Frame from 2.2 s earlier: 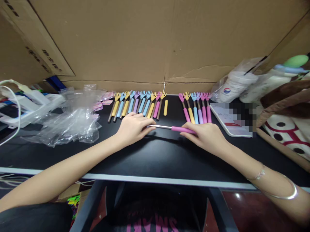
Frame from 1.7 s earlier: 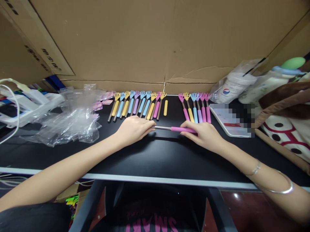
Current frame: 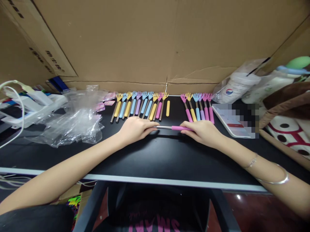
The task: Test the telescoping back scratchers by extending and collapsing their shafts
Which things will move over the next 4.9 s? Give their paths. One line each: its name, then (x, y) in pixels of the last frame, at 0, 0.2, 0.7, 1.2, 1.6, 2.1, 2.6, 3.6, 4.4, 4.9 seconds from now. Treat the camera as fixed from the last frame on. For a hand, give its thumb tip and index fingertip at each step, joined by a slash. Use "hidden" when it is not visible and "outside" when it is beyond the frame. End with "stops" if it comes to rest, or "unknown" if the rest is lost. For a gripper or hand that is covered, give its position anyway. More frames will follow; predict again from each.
pink telescoping back scratcher: (168, 128) (169, 128) (169, 128) (170, 132) (169, 131) (169, 131) (170, 130) (166, 124) (168, 124) (168, 121)
left hand: (155, 128)/(157, 125) (155, 128)/(157, 124) (157, 128)/(158, 124) (159, 130)/(160, 127) (160, 129)/(159, 126) (160, 130)/(160, 128) (161, 130)/(161, 127) (151, 123)/(147, 122) (152, 123)/(151, 122) (153, 122)/(153, 121)
right hand: (181, 130)/(183, 130) (181, 131)/(181, 130) (181, 132)/(180, 134) (181, 134)/(182, 144) (179, 133)/(180, 138) (180, 134)/(185, 132) (180, 133)/(184, 131) (186, 128)/(190, 129) (186, 127)/(191, 132) (190, 125)/(194, 128)

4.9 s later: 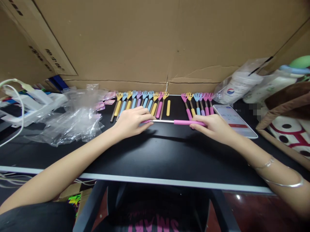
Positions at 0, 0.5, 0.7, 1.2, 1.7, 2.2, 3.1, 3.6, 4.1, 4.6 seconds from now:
pink telescoping back scratcher: (169, 121) (172, 121) (172, 123) (171, 123) (171, 124) (172, 122) (175, 119) (175, 120) (175, 127) (174, 129)
left hand: (153, 122)/(153, 120) (151, 125)/(153, 121) (153, 125)/(156, 122) (152, 126)/(157, 123) (152, 126)/(157, 123) (152, 126)/(156, 123) (151, 116)/(155, 116) (151, 112)/(151, 116) (155, 123)/(158, 124) (154, 130)/(155, 129)
right hand: (191, 125)/(194, 128) (195, 124)/(196, 128) (193, 124)/(195, 129) (192, 125)/(195, 129) (192, 127)/(198, 130) (196, 123)/(195, 129) (198, 121)/(197, 127) (196, 125)/(194, 128) (189, 130)/(187, 128) (187, 131)/(183, 128)

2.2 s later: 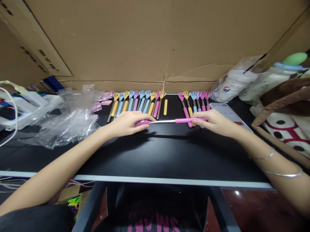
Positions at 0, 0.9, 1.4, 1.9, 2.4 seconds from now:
pink telescoping back scratcher: (169, 121) (171, 118) (171, 119) (172, 125) (171, 127)
left hand: (149, 126)/(153, 122) (147, 115)/(151, 116) (147, 111)/(148, 116) (151, 122)/(155, 123) (151, 130)/(152, 128)
right hand: (192, 121)/(192, 127) (194, 119)/(194, 126) (192, 123)/(191, 126) (185, 129)/(184, 127) (184, 129)/(180, 126)

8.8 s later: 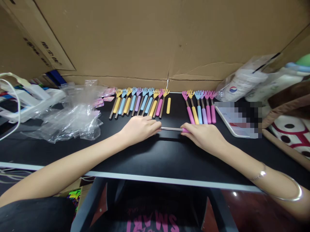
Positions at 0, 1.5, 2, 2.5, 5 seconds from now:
pink telescoping back scratcher: (174, 130) (176, 133) (178, 131) (181, 118) (179, 114)
left hand: (160, 128)/(153, 128) (164, 134)/(159, 133) (164, 131)/(156, 131) (149, 117)/(141, 120) (102, 112)/(96, 112)
right hand: (182, 132)/(185, 131) (180, 135)/(182, 133) (187, 133)/(188, 132) (206, 121)/(205, 122) (253, 121)/(259, 118)

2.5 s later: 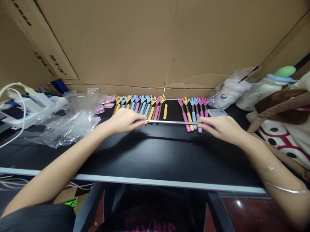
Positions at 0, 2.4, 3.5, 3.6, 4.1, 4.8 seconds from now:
pink telescoping back scratcher: (176, 122) (174, 119) (174, 112) (174, 111) (175, 115) (176, 119)
left hand: (146, 122)/(139, 125) (102, 118)/(97, 118) (100, 106)/(99, 106) (99, 105)/(98, 105) (113, 110)/(114, 110) (131, 119)/(128, 120)
right hand: (198, 125)/(198, 126) (240, 124)/(246, 122) (245, 123)/(253, 123) (246, 122)/(254, 123) (231, 121)/(236, 121) (216, 122)/(223, 124)

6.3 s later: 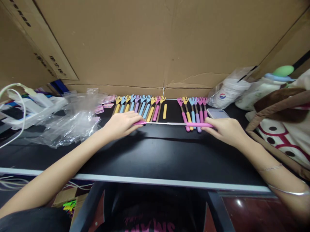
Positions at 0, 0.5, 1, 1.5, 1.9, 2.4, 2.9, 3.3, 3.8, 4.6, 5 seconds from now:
pink telescoping back scratcher: (172, 124) (172, 128) (172, 127) (169, 131) (171, 128) (176, 119) (177, 117) (176, 114) (178, 117) (176, 116) (175, 118)
left hand: (143, 125)/(141, 123) (153, 130)/(151, 129) (157, 127)/(155, 126) (161, 133)/(157, 131) (160, 128)/(154, 127) (130, 117)/(125, 117) (105, 113)/(101, 113) (100, 109)/(94, 111) (101, 113)/(98, 113) (97, 111)/(94, 115) (115, 114)/(110, 116)
right hand: (202, 128)/(210, 128) (194, 130)/(201, 131) (182, 129)/(189, 129) (171, 133)/(178, 133) (174, 129)/(182, 129) (216, 122)/(226, 124) (240, 123)/(245, 124) (245, 123)/(251, 123) (248, 127)/(253, 125) (249, 124)/(261, 127) (228, 121)/(237, 125)

